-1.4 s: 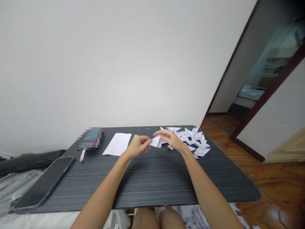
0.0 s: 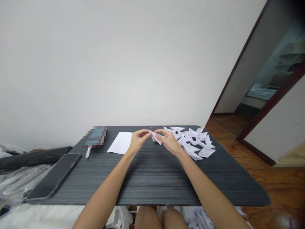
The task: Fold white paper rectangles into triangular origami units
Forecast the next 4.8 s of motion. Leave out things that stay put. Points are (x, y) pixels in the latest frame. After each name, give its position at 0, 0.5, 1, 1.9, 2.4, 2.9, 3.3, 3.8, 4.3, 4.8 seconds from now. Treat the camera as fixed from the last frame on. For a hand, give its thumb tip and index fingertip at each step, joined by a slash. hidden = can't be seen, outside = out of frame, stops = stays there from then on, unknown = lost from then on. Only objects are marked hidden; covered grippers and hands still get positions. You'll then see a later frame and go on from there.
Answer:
folded white paper: (156, 137) (154, 136) (155, 136) (154, 157) stops
left hand: (151, 134)/(152, 133) (152, 135)/(151, 132) (152, 135)/(151, 132) (152, 159)/(154, 154) unknown
right hand: (156, 136)/(154, 133) (155, 136)/(154, 133) (156, 136)/(155, 133) (155, 151)/(154, 151) (156, 154)/(154, 154) (161, 157)/(156, 158) (161, 157)/(158, 159) (162, 155)/(163, 157) (164, 156)/(159, 154) (170, 164)/(162, 160)

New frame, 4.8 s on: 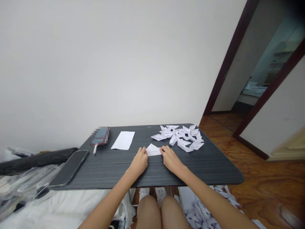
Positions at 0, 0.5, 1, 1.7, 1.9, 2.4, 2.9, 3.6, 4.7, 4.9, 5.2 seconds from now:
folded white paper: (153, 150) (152, 148) (153, 149) (152, 148) (153, 148) (153, 149) (152, 148) (149, 143) (150, 137) stops
left hand: (145, 156)/(148, 157) (150, 150)/(148, 145) (150, 150)/(151, 152) (148, 150)/(149, 147) (148, 149)/(153, 148) (143, 156)/(149, 152) (151, 156)/(151, 154) (143, 148)/(145, 140) (146, 137)/(148, 136) stops
right hand: (165, 156)/(159, 153) (156, 148)/(156, 145) (159, 148)/(157, 150) (158, 148)/(155, 145) (158, 148)/(154, 148) (163, 154)/(156, 149) (161, 158)/(156, 151) (153, 143)/(152, 143) (155, 138)/(150, 136) (158, 136)/(156, 127) (159, 134)/(157, 132)

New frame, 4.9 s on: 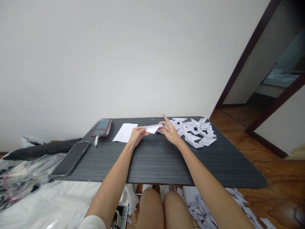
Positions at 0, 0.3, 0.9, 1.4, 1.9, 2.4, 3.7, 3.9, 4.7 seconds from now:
left hand: (147, 129)/(149, 129) (148, 130)/(150, 129) (149, 130)/(150, 128) (148, 126)/(149, 127) (151, 129)/(151, 127) (148, 128)/(149, 129) (156, 134)/(156, 126) (155, 134)/(154, 124) (152, 133)/(153, 126)
right hand: (162, 129)/(159, 118) (163, 126)/(160, 124) (164, 128)/(162, 127) (161, 125)/(163, 126) (164, 124)/(166, 125) (163, 125)/(162, 128) (156, 132)/(155, 122) (159, 132)/(154, 125) (158, 130)/(155, 129)

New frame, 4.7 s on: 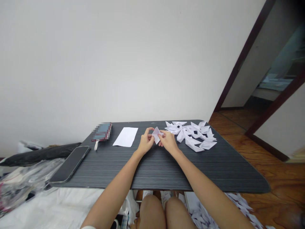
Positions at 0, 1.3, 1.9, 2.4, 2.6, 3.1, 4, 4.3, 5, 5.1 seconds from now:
left hand: (154, 137)/(154, 130) (159, 138)/(158, 132) (159, 138)/(158, 136) (156, 134)/(157, 130) (157, 137)/(159, 133) (155, 135)/(156, 129) (154, 133)/(155, 132) (155, 134)/(156, 132) (155, 133)/(157, 132) (155, 134)/(157, 129)
right hand: (159, 134)/(156, 133) (160, 132)/(159, 129) (159, 133)/(158, 134) (161, 132)/(161, 132) (162, 131)/(162, 130) (162, 132)/(160, 130) (163, 132)/(162, 132) stops

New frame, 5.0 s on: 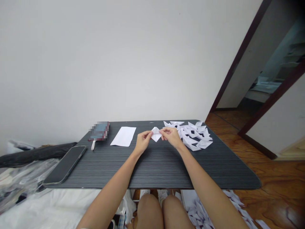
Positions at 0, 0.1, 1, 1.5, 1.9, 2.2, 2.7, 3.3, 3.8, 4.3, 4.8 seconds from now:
left hand: (153, 133)/(155, 132) (154, 133)/(155, 128) (155, 135)/(152, 124) (155, 137)/(155, 138) (155, 137)/(154, 142) (153, 135)/(156, 133) (154, 136)/(156, 135) (156, 137)/(156, 141) (156, 137)/(158, 132) (156, 137)/(159, 138) (157, 138)/(159, 142)
right hand: (160, 131)/(160, 134) (159, 132)/(161, 134) (158, 135)/(156, 135) (160, 134)/(156, 135) (158, 138)/(159, 142) (162, 136)/(157, 133) (161, 135)/(158, 135) (159, 133)/(158, 135) (157, 136)/(156, 136) (158, 135)/(158, 133) (159, 134)/(157, 134)

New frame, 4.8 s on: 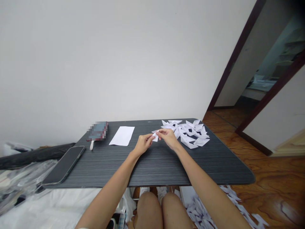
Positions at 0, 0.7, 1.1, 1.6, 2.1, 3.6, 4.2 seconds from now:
left hand: (155, 137)/(156, 141) (153, 135)/(156, 136) (153, 137)/(154, 140) (156, 138)/(156, 133) (154, 136)/(154, 131) (156, 139)/(156, 141) (154, 136)/(156, 135)

